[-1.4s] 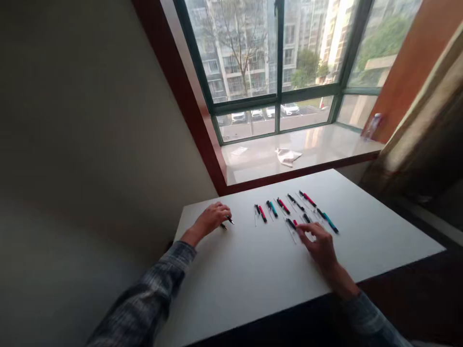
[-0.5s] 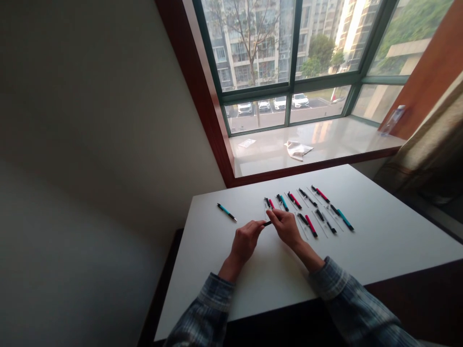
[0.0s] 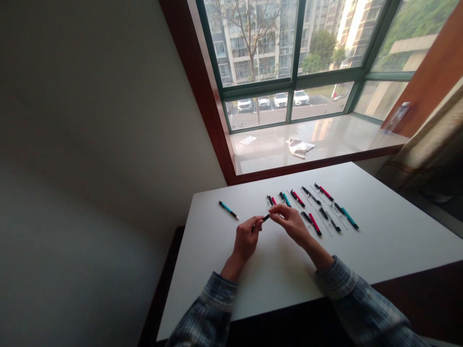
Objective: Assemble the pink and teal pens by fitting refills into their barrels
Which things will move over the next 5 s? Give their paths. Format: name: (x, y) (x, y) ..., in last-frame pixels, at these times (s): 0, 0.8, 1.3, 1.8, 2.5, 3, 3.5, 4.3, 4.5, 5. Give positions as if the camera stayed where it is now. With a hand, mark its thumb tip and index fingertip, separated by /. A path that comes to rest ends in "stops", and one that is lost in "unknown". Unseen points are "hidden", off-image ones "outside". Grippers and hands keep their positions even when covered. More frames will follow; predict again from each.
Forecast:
black pen grip section: hidden hidden hidden hidden hidden hidden (258, 210) (295, 212) (294, 217) (291, 220)
right hand: (270, 215)/(270, 213) (291, 215)/(287, 211) (264, 214)/(280, 228) (265, 215)/(269, 216) (265, 213)/(263, 198) (265, 213)/(262, 198) (265, 210)/(262, 193) (296, 213)/(294, 203) (295, 219)/(293, 208) (288, 216)/(286, 209)

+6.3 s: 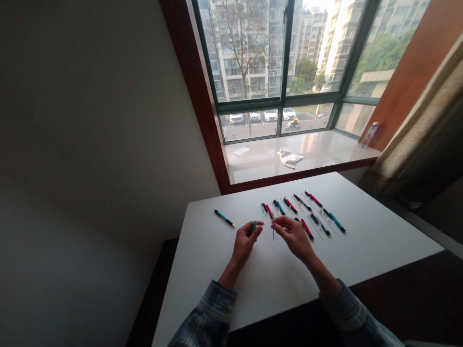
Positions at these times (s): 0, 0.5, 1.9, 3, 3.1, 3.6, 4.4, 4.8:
teal pen (barrel): (254, 226) (247, 226) (261, 238) (270, 230) (275, 229) (298, 220) (292, 232) (292, 232)
thin pen refill: (273, 229) (281, 238) hidden hidden hidden (285, 238) stops
left hand: (262, 226)/(264, 224) (259, 224)/(259, 226) (273, 237)/(269, 245) (264, 228)/(260, 228) (271, 233)/(266, 232) (272, 234)/(269, 235) (273, 235)/(270, 236) (276, 240)/(276, 243)
right hand: (272, 224)/(272, 225) (281, 238)/(278, 235) (275, 244)/(265, 238) (278, 233)/(277, 231) (281, 227)/(280, 223) (301, 227)/(305, 228) (295, 235)/(298, 237) (276, 243)/(274, 241)

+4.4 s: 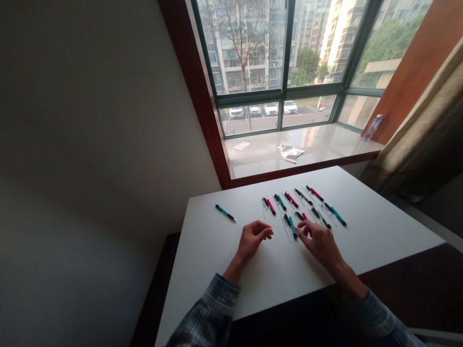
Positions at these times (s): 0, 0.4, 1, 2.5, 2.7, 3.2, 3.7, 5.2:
teal pen (barrel): (225, 212) (225, 212) (225, 212) (256, 216) (258, 218) (256, 218) (254, 217) (243, 211)
left hand: (274, 229)/(271, 230) (277, 234)/(277, 237) (267, 224)/(269, 225) (255, 220)/(258, 218) (256, 219)/(259, 222) (256, 218)/(255, 228) (253, 217)/(254, 228) (242, 208)/(245, 219)
right hand: (296, 228)/(298, 230) (277, 237)/(275, 235) (291, 225)/(287, 227) (261, 205)/(269, 220) (260, 205)/(269, 219) (258, 210)/(264, 217) (260, 212)/(258, 203) (272, 247)/(263, 245)

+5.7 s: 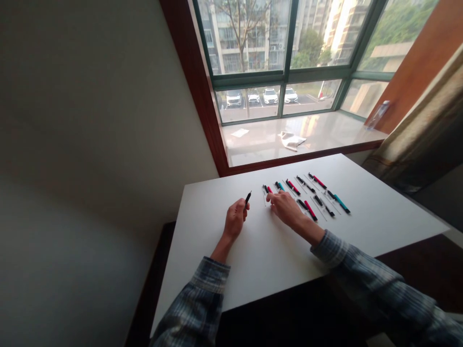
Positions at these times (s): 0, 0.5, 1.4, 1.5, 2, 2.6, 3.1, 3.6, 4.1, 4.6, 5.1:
teal pen (barrel): (246, 201) (251, 204) (250, 200) (250, 202) (249, 204) (249, 210) (251, 214) (251, 211) (250, 210) (254, 208) (246, 207)
black pen grip section: hidden hidden hidden hidden hidden (250, 196) (253, 192) (272, 177) (272, 205) stops
thin pen refill: hidden hidden hidden hidden hidden hidden (249, 201) (248, 197) (248, 196) (254, 198) (261, 210)
left hand: (244, 200)/(248, 211) (254, 205)/(255, 213) (251, 204)/(257, 208) (250, 204)/(256, 207) (250, 203)/(256, 207) (250, 203)/(258, 206) (251, 204)/(261, 207) (253, 205)/(257, 206) (254, 205)/(256, 205) (258, 208)/(260, 209) (256, 207)/(258, 205)
right hand: (275, 203)/(267, 203) (247, 196)/(259, 206) (251, 197)/(248, 185) (252, 196)/(248, 185) (251, 195)/(248, 186) (252, 195)/(249, 182) (254, 190)/(254, 181) (271, 178)/(272, 170) (273, 207)/(268, 201) (254, 203)/(254, 204) (262, 207)/(263, 209)

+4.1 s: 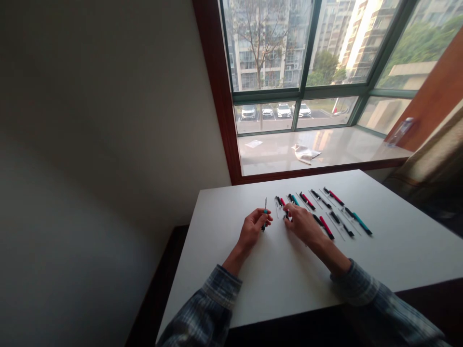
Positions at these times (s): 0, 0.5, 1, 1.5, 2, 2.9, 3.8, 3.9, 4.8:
teal pen (barrel): (265, 219) (269, 216) (261, 215) (258, 215) (264, 220) (265, 218) (281, 214) (280, 214) (291, 234)
thin pen refill: (265, 203) (272, 206) (279, 219) (293, 232) (298, 241) stops
left hand: (269, 213)/(271, 214) (273, 217)/(275, 218) (271, 216)/(272, 214) (270, 214)/(270, 218) (277, 220)/(277, 227) (268, 213)/(273, 208) (277, 223)/(273, 218) (277, 222)/(273, 217) (284, 226)/(286, 225)
right hand: (287, 218)/(282, 211) (270, 212)/(269, 213) (278, 217)/(279, 219) (292, 231)/(291, 231) (292, 227)/(288, 225) (289, 227)/(280, 220) (290, 214)/(288, 209) (289, 215)/(287, 210) (293, 251)/(284, 251)

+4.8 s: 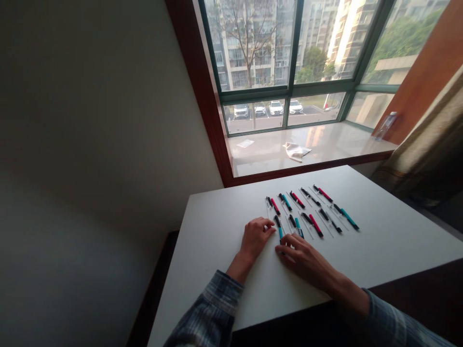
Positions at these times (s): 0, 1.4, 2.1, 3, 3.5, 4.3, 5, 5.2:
black pen grip section: (269, 201) (270, 198) (256, 203) (257, 202) (259, 202) (260, 203) (254, 196) (251, 195)
left hand: (274, 228)/(277, 227) (258, 200)/(259, 202) (259, 202)/(257, 201) (261, 202)/(260, 201) (263, 203)/(263, 201) (266, 204)/(265, 202) (258, 197)/(257, 196) (255, 196)/(254, 195)
right hand: (283, 253)/(274, 254) (273, 202)/(264, 187) (268, 195)/(266, 194) (265, 200)/(263, 198) (266, 199)/(266, 198) (266, 202)/(268, 203) (269, 200)/(269, 195) (274, 206)/(274, 197)

